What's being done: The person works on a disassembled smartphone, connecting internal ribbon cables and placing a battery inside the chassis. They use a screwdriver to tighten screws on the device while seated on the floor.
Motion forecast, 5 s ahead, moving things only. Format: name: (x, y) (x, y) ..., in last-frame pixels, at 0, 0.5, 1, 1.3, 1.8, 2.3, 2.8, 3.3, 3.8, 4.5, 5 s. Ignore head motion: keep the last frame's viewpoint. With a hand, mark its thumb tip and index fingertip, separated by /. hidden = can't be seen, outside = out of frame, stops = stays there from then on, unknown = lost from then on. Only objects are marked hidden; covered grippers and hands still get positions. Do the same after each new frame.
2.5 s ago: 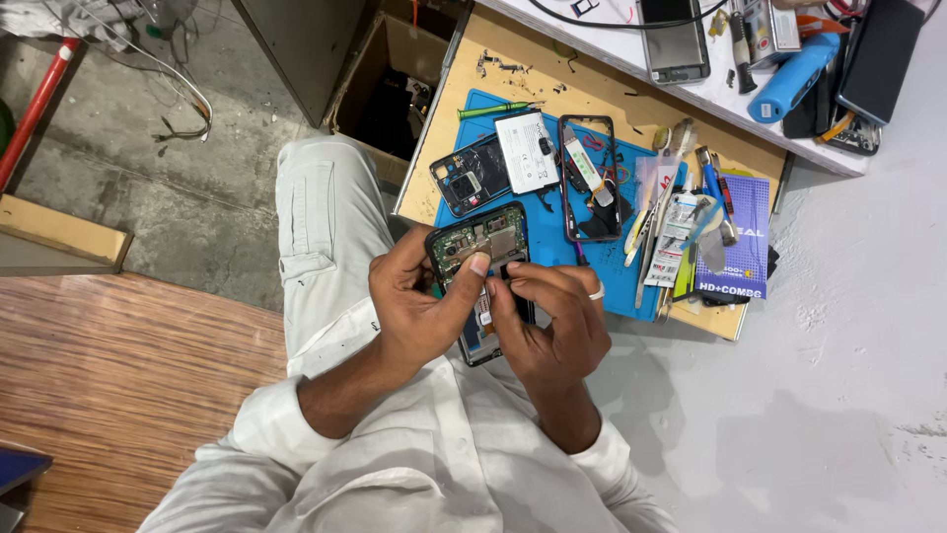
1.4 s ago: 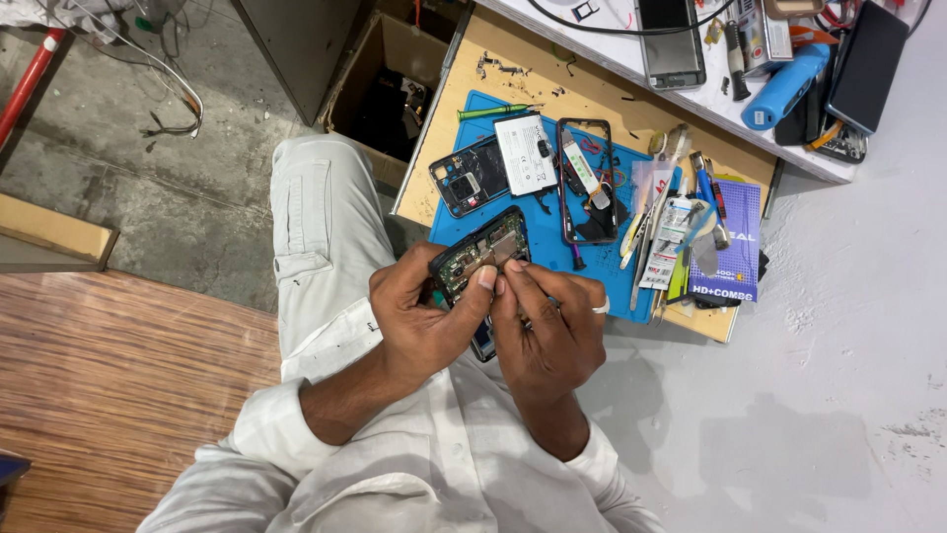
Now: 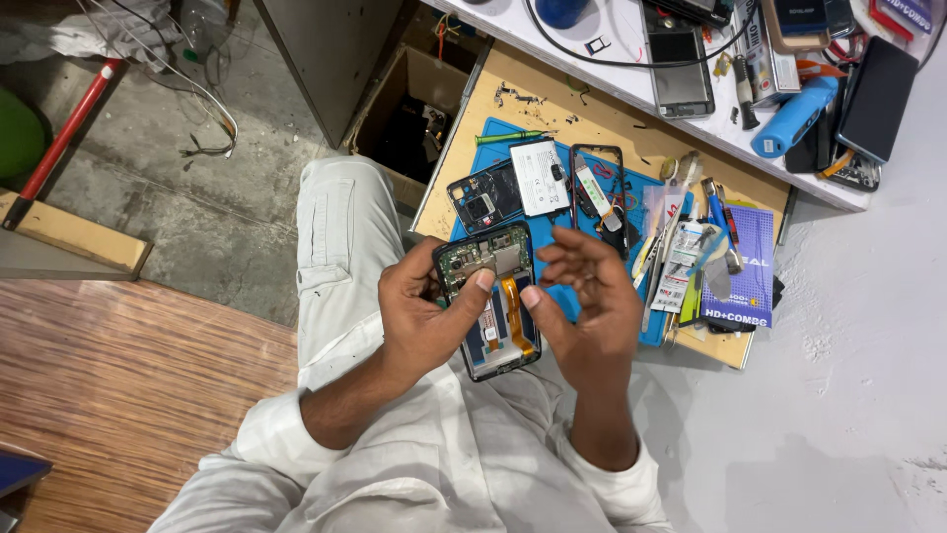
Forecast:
opened smartphone chassis: (490, 301) (495, 311) (495, 309) (494, 310) (491, 310) (491, 310) (497, 315) (504, 322) (501, 318) (501, 333) (491, 338)
left hand: (487, 274)/(471, 277) (495, 281)/(487, 275) (491, 276)/(488, 268) (491, 277)/(484, 273) (489, 277)/(483, 271) (491, 280)/(483, 276) (500, 285)/(494, 275) (510, 285)/(505, 278) (510, 292)/(502, 290) (514, 302)/(505, 302) (502, 298)/(506, 284)
right hand: (528, 289)/(560, 233) (517, 284)/(520, 265) (508, 305)/(512, 270) (510, 296)/(512, 275) (505, 296)/(512, 281) (506, 296)/(509, 276) (511, 293)/(516, 282) (526, 280)/(528, 274) (537, 285)/(539, 257) (531, 283)/(528, 271) (517, 301)/(535, 253)

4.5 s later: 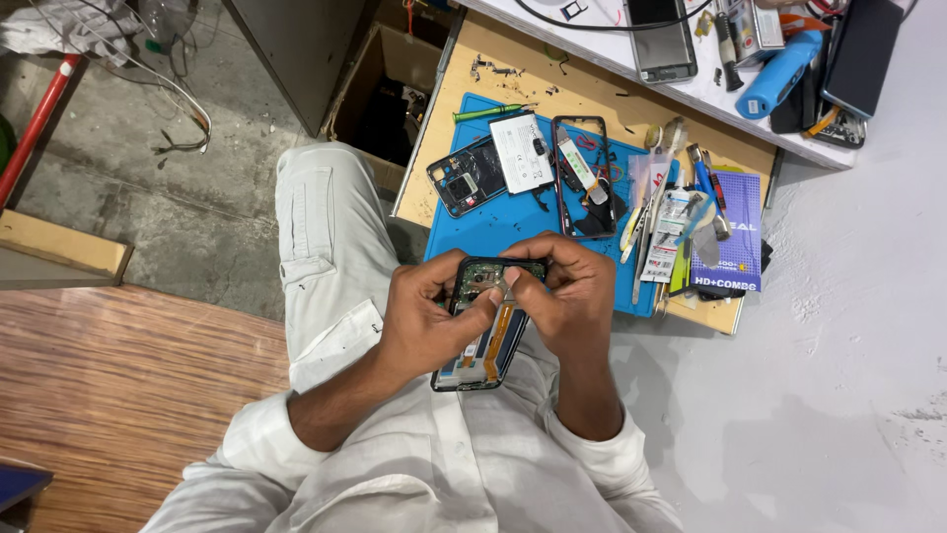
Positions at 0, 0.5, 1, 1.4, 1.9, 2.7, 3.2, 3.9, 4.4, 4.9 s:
opened smartphone chassis: (484, 324) (474, 330) (489, 330) (458, 316) (476, 286) (411, 251) (438, 244) (469, 227) (470, 229) (473, 234)
white phone battery: (521, 152) (521, 152) (521, 152) (521, 152) (521, 152) (518, 154) (608, 191) (488, 242) stops
left hand: (495, 292)/(486, 293) (482, 289)/(486, 274) (478, 322)/(493, 277) (465, 277)/(472, 272) (475, 250)/(482, 247) (395, 215)/(403, 208) (416, 204)/(423, 199) (452, 188)/(461, 183) (451, 192)/(461, 191) (458, 189)/(468, 188)
right hand: (512, 271)/(508, 259) (498, 291)/(513, 240) (521, 276)/(531, 244) (478, 273)/(486, 244) (528, 236)/(536, 214) (507, 184)/(550, 142) (656, 219)/(602, 181) (476, 291)/(503, 253) (461, 284)/(490, 247) (515, 265)/(509, 261)

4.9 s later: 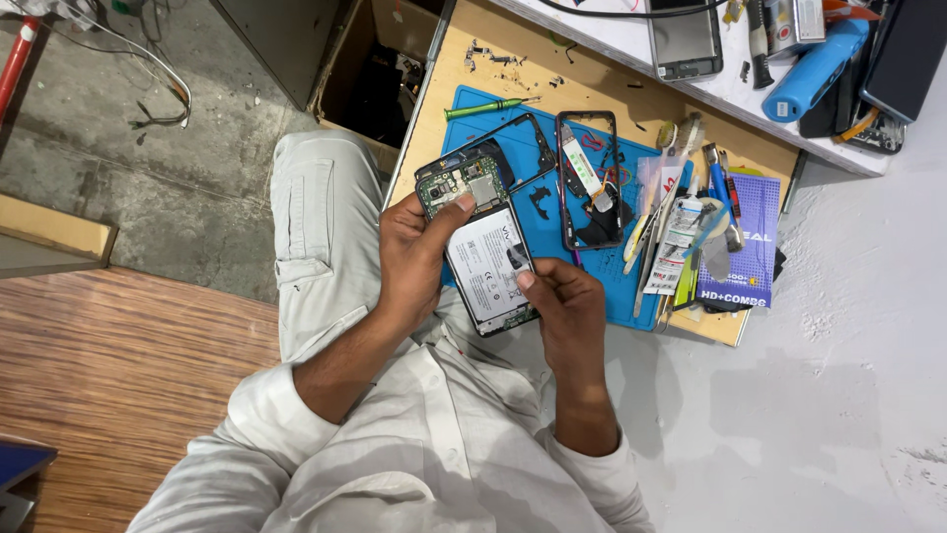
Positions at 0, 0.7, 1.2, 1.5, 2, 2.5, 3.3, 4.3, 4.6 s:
opened smartphone chassis: (479, 246) (492, 277) (496, 298) (497, 305) (489, 312) (484, 306) (384, 269) (389, 274) (394, 274)
white phone battery: (491, 265) (496, 300) (497, 323) (495, 328) (486, 331) (487, 328) (397, 285) (402, 289) (408, 289)
black inner back frame with camera cover: (496, 160) (496, 160) (496, 160) (496, 160) (496, 160) (496, 160) (496, 160) (487, 172) (567, 160)
left hand: (464, 202)/(476, 200) (493, 279)/(489, 223) (500, 313)/(507, 264) (502, 321)/(508, 278) (493, 330)/(505, 277) (494, 311)/(494, 261) (388, 268)/(371, 240) (391, 271)/(373, 245) (395, 272)/(375, 245)
right hand: (524, 276)/(517, 270) (521, 295)/(529, 285) (525, 303)/(535, 261) (525, 299)/(539, 276) (521, 307)/(536, 300) (515, 295)/(518, 272) (564, 249)/(608, 220) (523, 202)/(523, 199) (588, 203)/(590, 199)

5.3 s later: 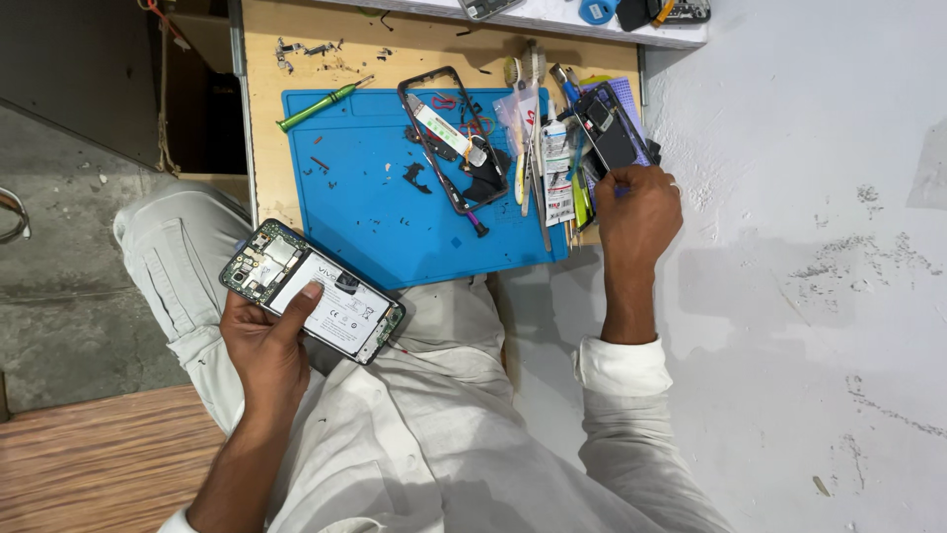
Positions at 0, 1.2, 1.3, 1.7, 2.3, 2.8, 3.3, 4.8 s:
opened smartphone chassis: (312, 292) (264, 312) (263, 313) (254, 321) (242, 321) (246, 324) stops
white phone battery: (333, 303) (285, 321) (282, 322) (274, 329) stops
left hand: (312, 288)/(283, 266) (258, 310)/(226, 294) (256, 310)/(224, 294) (248, 320)/(213, 300) (235, 321)/(197, 306) (240, 322)/(201, 305) (248, 319)/(211, 304) (245, 319)/(209, 304)
right hand: (608, 181)/(613, 180) (380, 181)/(379, 181) (373, 225)/(370, 232) (407, 135)/(388, 140) (412, 174)/(412, 168) (375, 176)/(381, 172) (385, 204)/(388, 204) (397, 178)/(392, 167)

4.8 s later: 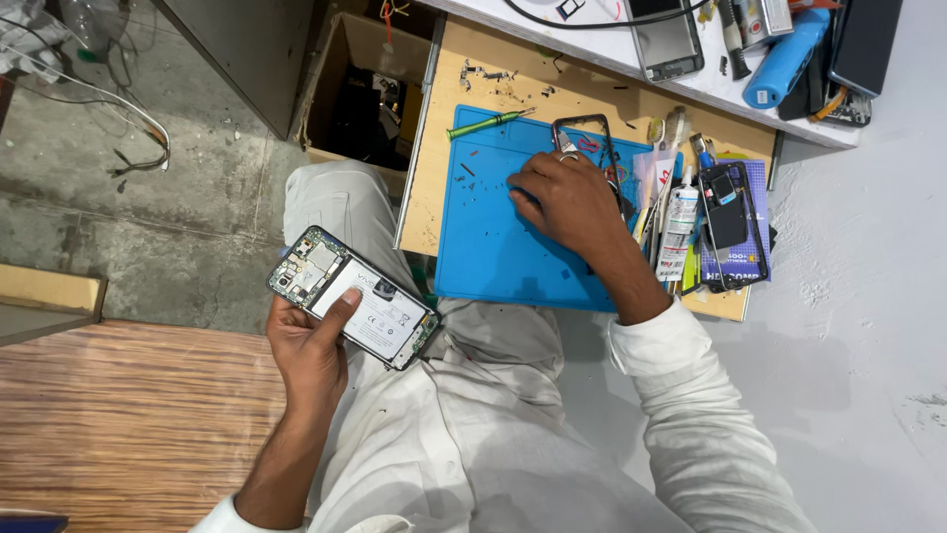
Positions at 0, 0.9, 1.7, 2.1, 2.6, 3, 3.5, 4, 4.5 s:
opened smartphone chassis: (355, 298) (354, 298) (349, 295) (359, 295) (365, 295) (366, 298) (378, 299) (381, 301) (413, 293)
white phone battery: (370, 309) (370, 309) (365, 308) (374, 308) (381, 308) (382, 311) (393, 314) (396, 316) (426, 306)
left hand: (352, 294)/(324, 272) (351, 296)/(322, 273) (346, 292)/(317, 272) (355, 292)/(327, 269) (363, 293)/(336, 268) (362, 295)/(336, 271) (374, 296)/(350, 272) (378, 298)/(355, 275) (410, 288)/(389, 265)
right hand: (517, 198)/(516, 187) (486, 181)/(495, 177) (488, 205)/(531, 192) (488, 183)/(536, 175) (471, 189)/(517, 183) (487, 187)/(535, 183) (497, 180)/(542, 176) (490, 145)/(532, 156) (544, 238)/(550, 228)

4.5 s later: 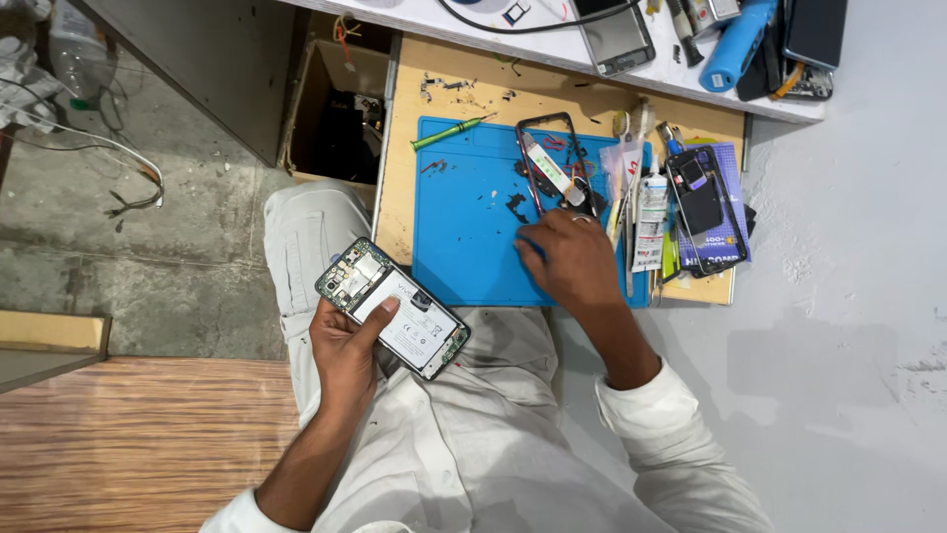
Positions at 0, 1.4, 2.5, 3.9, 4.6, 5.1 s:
opened smartphone chassis: (394, 308) (443, 320) (465, 270) (490, 262) stops
white phone battery: (407, 320) (454, 331) (481, 277) (505, 265) stops
small black plastic bracket: (516, 207) (496, 166) (490, 175) stops
left hand: (390, 303)/(369, 283) (442, 317)/(428, 293) (461, 288)/(441, 249) (425, 311)/(441, 289) (499, 313)/(504, 247) (490, 303)/(494, 247)
right hand: (517, 245)/(522, 236) (488, 203)/(491, 194) (560, 277)/(576, 261) (523, 306)/(531, 282) (544, 289)/(562, 302) (507, 306)/(532, 269)

